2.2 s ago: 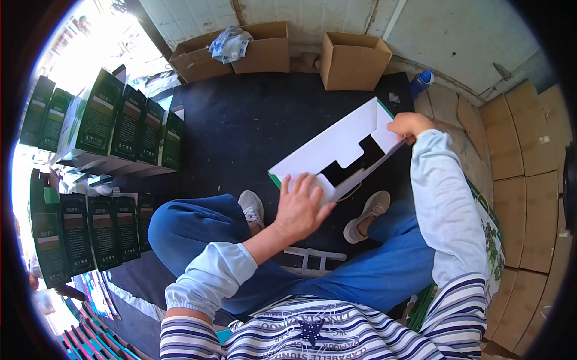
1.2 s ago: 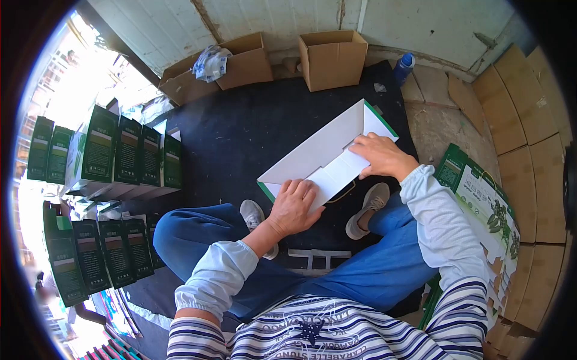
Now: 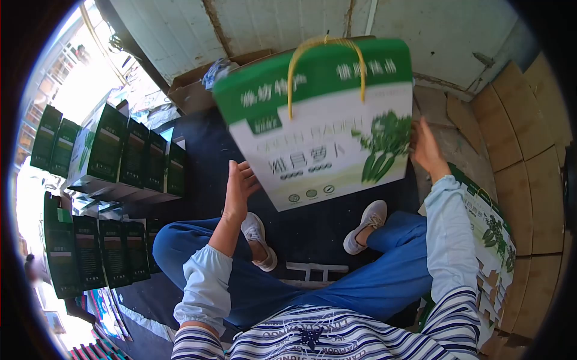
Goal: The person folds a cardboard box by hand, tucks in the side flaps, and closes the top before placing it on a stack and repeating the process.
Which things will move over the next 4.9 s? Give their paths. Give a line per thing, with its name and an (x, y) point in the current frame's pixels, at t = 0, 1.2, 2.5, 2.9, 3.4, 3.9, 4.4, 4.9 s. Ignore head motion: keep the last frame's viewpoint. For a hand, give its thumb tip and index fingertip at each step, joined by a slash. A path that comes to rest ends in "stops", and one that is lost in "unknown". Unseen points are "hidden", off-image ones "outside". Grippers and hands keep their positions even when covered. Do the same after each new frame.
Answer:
green and white radish gift box: (320, 126) (324, 184) (327, 191) (323, 192) (321, 192) (329, 190) stops
left hand: (234, 161)/(255, 159) (271, 185)/(262, 192) (266, 190)/(263, 186) (269, 194)/(262, 181) (277, 193)/(268, 192) (281, 194)/(268, 192) (281, 198)/(267, 191) (284, 185)/(276, 172)
right hand: (422, 116)/(401, 122) (369, 153)/(364, 143) (352, 185)/(360, 160) (356, 189)/(361, 166) (356, 186)/(359, 164) (385, 184)/(388, 182) (376, 188)/(379, 196) (372, 194)/(378, 176)

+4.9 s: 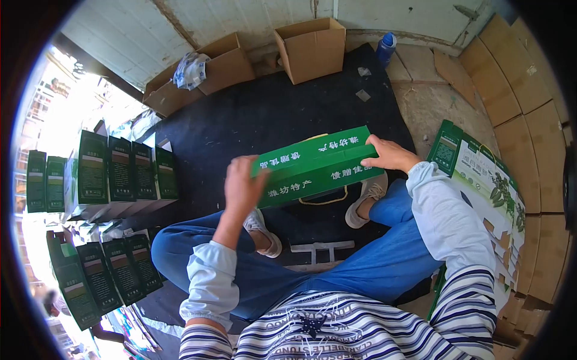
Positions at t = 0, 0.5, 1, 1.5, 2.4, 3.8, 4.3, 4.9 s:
green and white radish gift box: (316, 166) (313, 166) (313, 165) (315, 167) (258, 116) (58, 291) (48, 290) (49, 283)
left hand: (266, 171)/(255, 159) (291, 204)/(282, 174) (291, 204)/(280, 169) (283, 205)/(254, 172) (198, 127)/(177, 114) unknown
right hand: (364, 164)/(369, 144) (368, 160)/(369, 151) (365, 156)/(371, 149) (364, 156)/(376, 149) (351, 111)/(348, 106) (66, 303)/(61, 273) (81, 317)/(72, 300) (194, 183)/(186, 158)

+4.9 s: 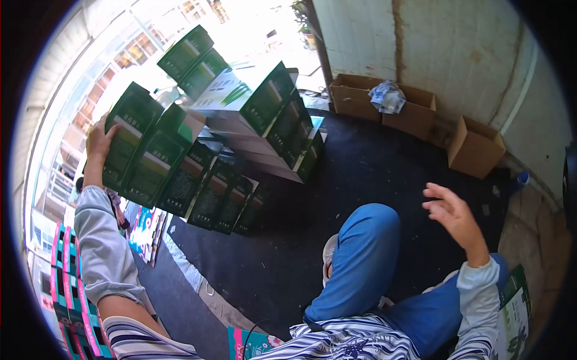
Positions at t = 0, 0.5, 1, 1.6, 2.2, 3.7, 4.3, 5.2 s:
green and white radish gift box: (514, 310) (514, 310) (514, 310) (517, 326) (516, 316) (519, 256) (455, 245) (464, 226)
left hand: (117, 124)/(107, 112) (112, 131)/(91, 117) (350, 212)/(347, 184) (435, 236)/(436, 217) (437, 229)/(439, 211) (485, 231)/(483, 214) (453, 214)/(456, 202) (447, 222)/(464, 194)
right hand: (434, 209)/(430, 186) (475, 225)/(473, 210) (482, 265)/(484, 250) (494, 337)/(494, 334) (491, 321)/(486, 323) (545, 262)/(539, 268) (463, 248)/(481, 226) (489, 219)/(485, 224)

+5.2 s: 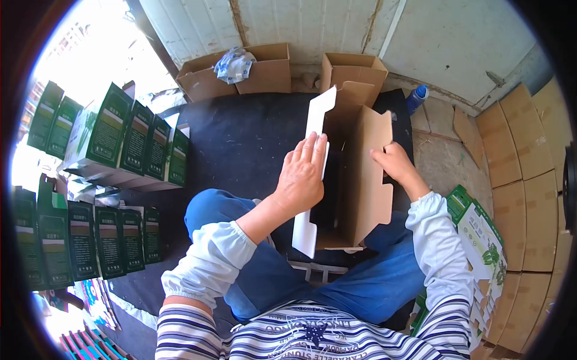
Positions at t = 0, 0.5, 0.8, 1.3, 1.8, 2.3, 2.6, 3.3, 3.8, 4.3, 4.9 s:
green and white radish gift box: (343, 171) (336, 166) (335, 166) (345, 167) (325, 176) (339, 170) (336, 172) (328, 175) (334, 178) (351, 188) (353, 194)
right hand: (373, 151)/(372, 158) (361, 142)/(369, 133) (326, 246)/(339, 220) (350, 236)/(355, 231) (333, 258)/(335, 254) (330, 223)/(337, 209) (348, 135)/(358, 118) (340, 129)/(342, 122) (389, 136)/(393, 157) (383, 206)/(379, 181) (384, 215)/(381, 196)

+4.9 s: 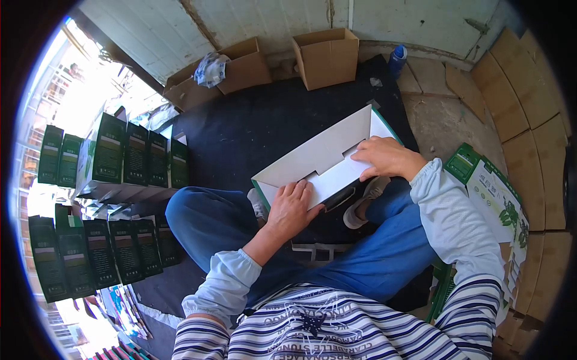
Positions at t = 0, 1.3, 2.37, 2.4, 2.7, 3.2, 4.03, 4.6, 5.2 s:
green and white radish gift box: (326, 162) (297, 129) (304, 150) (304, 149) (303, 147) (306, 145) (300, 145) (307, 146) (301, 148)
left hand: (320, 207)/(311, 184) (225, 175)/(239, 169) (241, 145)/(238, 152) (244, 145)/(240, 153) (238, 136)/(237, 143) (262, 160)/(256, 152) (240, 152)/(234, 146) (241, 176)/(246, 146) (238, 170)/(240, 160)
right hand: (364, 180)/(359, 160) (386, 116)/(374, 121) (350, 135)/(358, 120) (350, 135)/(358, 119) (351, 135)/(356, 118) (358, 138)/(355, 122) (348, 109)/(345, 94) (346, 129)/(349, 117) (328, 145)/(338, 118)

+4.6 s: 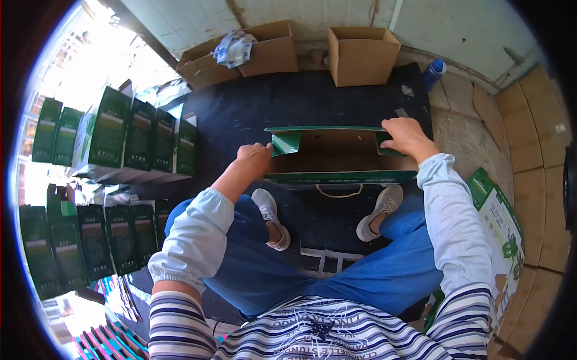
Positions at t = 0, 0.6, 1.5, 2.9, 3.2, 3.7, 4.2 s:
left hand: (262, 177)/(270, 143) (259, 170)/(263, 159) (274, 159)/(270, 152) (284, 170)/(278, 163) (284, 170)/(277, 162) (297, 155)/(286, 137) (298, 187)/(299, 152)
right hand: (385, 145)/(390, 132) (365, 159)/(376, 129) (370, 158)/(373, 134) (385, 159)/(388, 163) (390, 156)/(392, 166) (386, 154)/(394, 152) (390, 163)/(392, 155)

